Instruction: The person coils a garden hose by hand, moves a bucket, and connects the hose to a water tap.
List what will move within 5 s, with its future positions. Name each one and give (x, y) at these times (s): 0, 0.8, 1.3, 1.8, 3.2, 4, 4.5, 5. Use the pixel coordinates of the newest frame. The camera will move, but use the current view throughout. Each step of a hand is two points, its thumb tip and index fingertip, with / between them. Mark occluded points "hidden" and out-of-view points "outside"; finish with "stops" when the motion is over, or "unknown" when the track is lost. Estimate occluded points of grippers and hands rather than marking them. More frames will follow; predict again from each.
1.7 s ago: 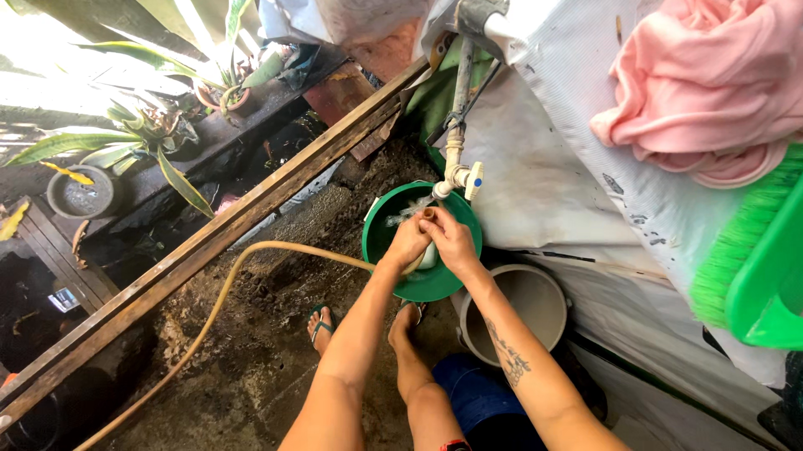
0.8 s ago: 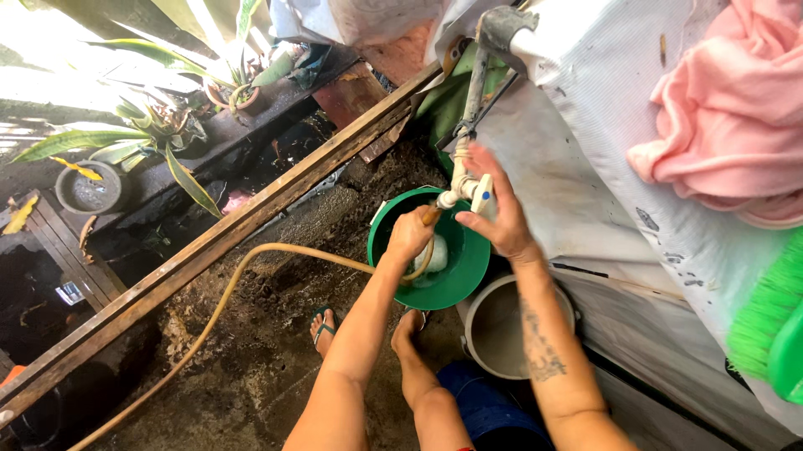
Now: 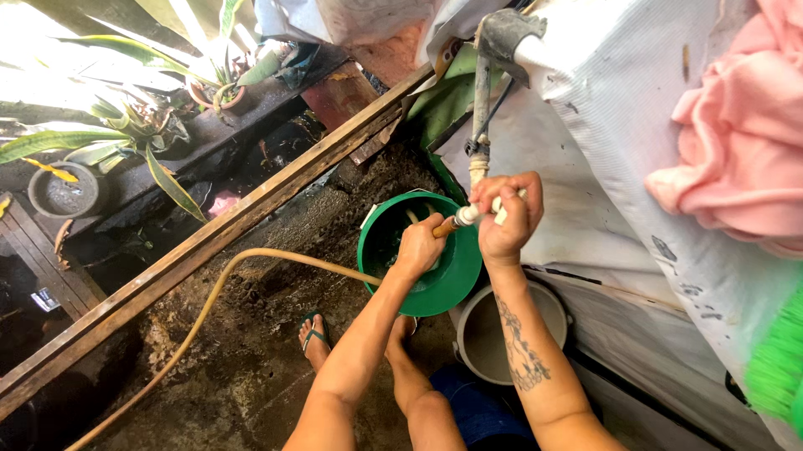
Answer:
tan garden hose: (261, 252) (262, 251) (261, 252) (257, 255) (276, 261) stops
white tap handle: (504, 205) (504, 205) (504, 205) (504, 205) (509, 219) (513, 230) (515, 208) (524, 190)
left hand: (448, 224)/(442, 228) (461, 228)/(457, 225) (455, 227)/(449, 232) (458, 229)/(451, 229) (408, 287)/(399, 262) (330, 393)/(327, 377) (322, 389)/(319, 374) (351, 394)/(343, 379)
right hand: (506, 192)/(507, 190) (522, 178)/(516, 181) (527, 187)/(521, 188) (533, 178)/(525, 181) (492, 216)/(510, 209) (497, 237)/(520, 215) (516, 251)/(532, 232) (506, 207)/(529, 172)

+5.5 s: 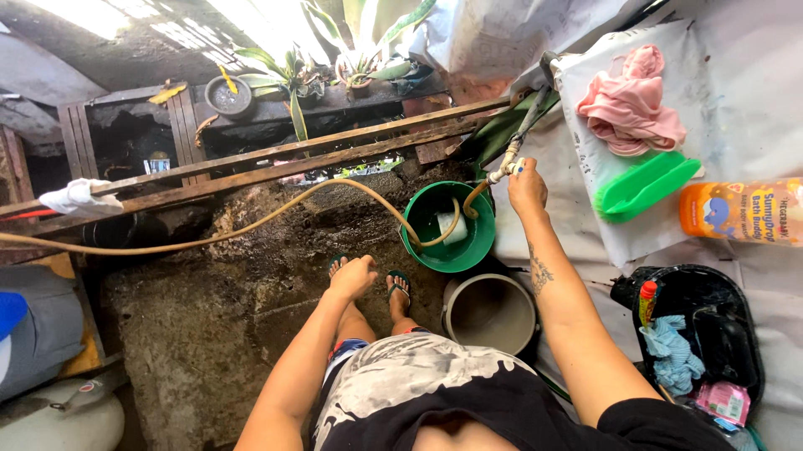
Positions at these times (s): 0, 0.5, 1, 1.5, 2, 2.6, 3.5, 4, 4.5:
left hand: (375, 276)/(371, 265) (375, 275)/(371, 266) (374, 274)/(371, 265) (364, 288)/(360, 279) (362, 301)/(361, 296) (380, 277)/(378, 275) (455, 201)/(451, 181) (466, 191)/(468, 189) (469, 195)/(468, 192)
right hand: (512, 175)/(526, 164) (506, 171)/(529, 159) (520, 206)/(533, 206) (444, 246)/(454, 237) (436, 268)/(443, 261) (477, 215)/(480, 221) (528, 173)/(512, 163) (505, 153)/(497, 162) (504, 156)/(495, 163)

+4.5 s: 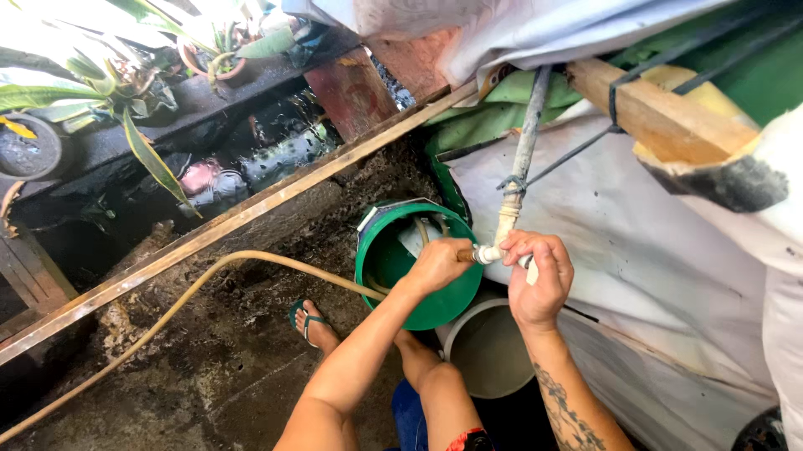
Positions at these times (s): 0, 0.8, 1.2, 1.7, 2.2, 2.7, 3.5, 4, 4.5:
green plastic bucket: (418, 264) (426, 263) (424, 254) (435, 236) (431, 232) (431, 232) hidden hidden hidden
left hand: (474, 260)/(471, 254) (398, 306)/(385, 297) (391, 300)/(376, 289) (401, 281)/(386, 271) (386, 331)/(361, 304) (313, 414)/(301, 387) outside outside outside
right hand: (543, 245)/(527, 253) (456, 193)/(454, 207) (456, 194)/(453, 202) (468, 176)/(462, 183) (465, 247)/(477, 238) (380, 357)/(380, 331) outside outside outside

